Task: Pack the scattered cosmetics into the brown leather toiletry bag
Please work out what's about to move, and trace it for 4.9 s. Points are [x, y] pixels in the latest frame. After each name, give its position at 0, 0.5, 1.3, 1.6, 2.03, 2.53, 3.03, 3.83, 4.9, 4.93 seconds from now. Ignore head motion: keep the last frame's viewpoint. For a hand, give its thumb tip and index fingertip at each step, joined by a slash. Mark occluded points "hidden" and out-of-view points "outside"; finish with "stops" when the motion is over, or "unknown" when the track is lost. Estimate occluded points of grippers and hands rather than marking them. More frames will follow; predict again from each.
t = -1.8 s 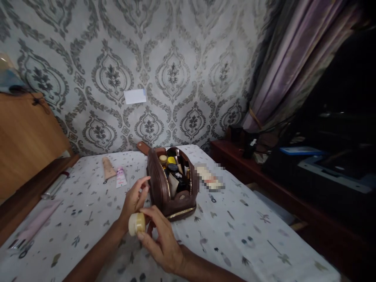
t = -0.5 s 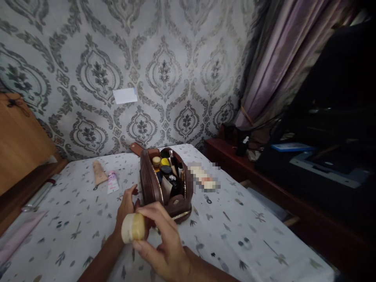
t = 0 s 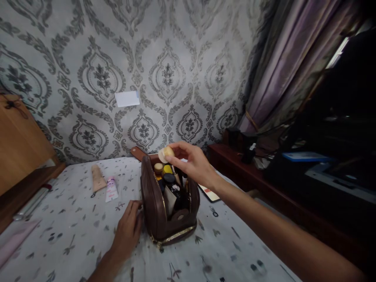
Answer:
small yellow cream jar with white lid: [166, 154] [158, 165] hidden hidden hidden hidden [158, 174] [158, 174] hidden hidden
left hand: [140, 213]/[145, 204] [139, 215]/[146, 206] [139, 215]/[146, 206] [139, 215]/[146, 206] [139, 215]/[146, 206] [139, 214]/[146, 207] [139, 215]/[146, 208] [127, 201]/[126, 199] [105, 180]/[96, 177] [105, 180]/[96, 176]
right hand: [165, 158]/[166, 151] [159, 171]/[152, 167] [157, 172]/[154, 171] [158, 173]/[155, 171] [159, 174]/[156, 172] [157, 173]/[155, 171] [127, 268]/[145, 271] [113, 229]/[115, 246] [110, 238]/[113, 256] [110, 238]/[113, 256]

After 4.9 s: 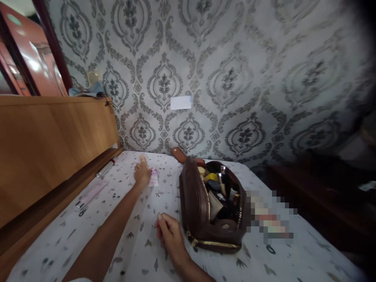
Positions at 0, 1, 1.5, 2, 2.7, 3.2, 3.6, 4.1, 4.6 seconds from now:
beige cosmetic tube: [143, 160] [143, 160] [140, 163] [133, 174] [124, 189] [124, 192] stops
silver bottle with red band: [105, 169] [105, 169] [105, 169] [105, 169] [105, 169] [108, 167] [109, 167] [129, 171] [141, 206]
left hand: [151, 169]/[144, 164] [135, 174]/[133, 172] [147, 173]/[146, 169] [138, 187]/[138, 182] [127, 187]/[133, 190] [110, 175]/[111, 172] [109, 172]/[105, 170] [119, 178]/[121, 185] [117, 209]/[124, 201]
right hand: [158, 214]/[156, 230] [156, 216]/[154, 231] [155, 216]/[154, 231] [153, 216]/[154, 232] [152, 216]/[153, 232] [152, 217]/[153, 233] [151, 217]/[152, 233] [150, 216]/[151, 232] [154, 214]/[154, 218]

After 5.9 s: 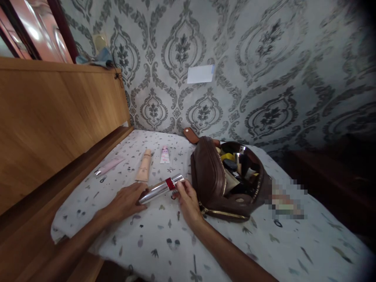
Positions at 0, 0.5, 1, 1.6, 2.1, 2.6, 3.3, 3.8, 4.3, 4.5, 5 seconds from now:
silver bottle with red band: [160, 190] [170, 202] [171, 208] [169, 208] stops
left hand: [143, 205]/[146, 196] [160, 189]/[157, 193] [163, 177]/[163, 180] [157, 174]/[157, 177] [160, 179]/[157, 185] [154, 175]/[154, 185] [158, 177]/[153, 187] [158, 190]/[164, 181] [158, 184]/[161, 183] [157, 185]/[165, 178] [155, 186]/[164, 177]
right hand: [178, 181]/[175, 183] [167, 192]/[164, 190] [162, 197]/[161, 196] [159, 201]/[160, 199] stops

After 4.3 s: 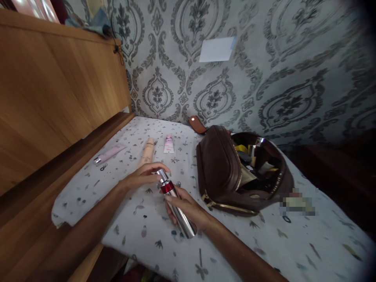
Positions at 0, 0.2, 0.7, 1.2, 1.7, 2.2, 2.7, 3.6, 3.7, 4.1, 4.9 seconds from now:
beige cosmetic tube: [147, 152] [147, 152] [147, 152] [147, 152] [147, 152] [147, 152] [147, 152] [147, 152] [147, 152] [147, 151] [153, 167]
silver bottle with red band: [176, 204] [175, 204] [175, 204] [175, 205] [177, 205] [178, 206] [175, 207] [178, 195] [179, 191] [174, 179] [176, 187]
left hand: [164, 176]/[167, 175] [163, 177]/[171, 170] [162, 179]/[170, 168] [162, 176]/[168, 170] [165, 180]/[166, 178] [165, 181]/[170, 176] [164, 179]/[161, 182] [152, 156]/[152, 160] [149, 155]/[147, 158] [155, 164]/[146, 153] [142, 181]/[153, 166]
right hand: [164, 196]/[165, 193] [164, 196]/[165, 194] [164, 197]/[163, 193] [163, 196]/[163, 193] [165, 196]/[162, 193] [170, 194]/[160, 192] [164, 199]/[162, 196] [173, 187]/[168, 183] [174, 186]/[170, 178] [176, 189]/[171, 173] [178, 169]/[175, 163]

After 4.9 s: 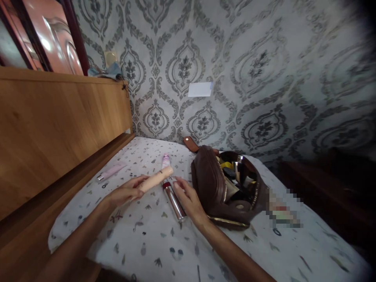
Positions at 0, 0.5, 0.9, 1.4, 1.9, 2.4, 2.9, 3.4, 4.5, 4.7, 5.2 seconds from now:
beige cosmetic tube: [154, 180] [208, 225] [342, 280] outside outside [282, 165] [247, 161] [251, 168] hidden hidden hidden
left hand: [144, 195]/[153, 182] [153, 230]/[178, 213] [211, 179]/[218, 177] [214, 171]/[223, 172] [212, 172]/[221, 171] [212, 172]/[222, 172] [211, 173]/[222, 172] [211, 174]/[221, 171] [209, 175]/[222, 170] [209, 175]/[223, 170] [179, 170]/[182, 165]
right hand: [175, 183]/[172, 179] [205, 239]/[194, 215] outside/[335, 274] outside [307, 207]/[309, 188] [233, 166]/[230, 160] [219, 161]/[216, 158] [220, 168]/[217, 163] [231, 190]/[224, 191] [229, 187]/[223, 191] [238, 181]/[224, 179]

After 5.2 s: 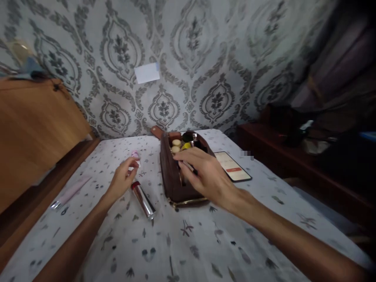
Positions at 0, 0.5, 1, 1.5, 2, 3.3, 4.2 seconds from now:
pale pink tube with silver cap: [70, 193] [70, 193] [75, 186] [90, 187] [116, 185] [154, 207] [174, 181]
left hand: [137, 168]/[141, 161] [119, 178]/[122, 175] [74, 188]/[77, 187] [92, 180]/[92, 177] [118, 181]/[118, 177] unknown
right hand: [180, 165]/[170, 165] [143, 220]/[135, 206] [144, 226]/[140, 200] [144, 222]/[141, 199] [143, 220]/[136, 200] [155, 213]/[149, 191] [167, 200]/[168, 175]

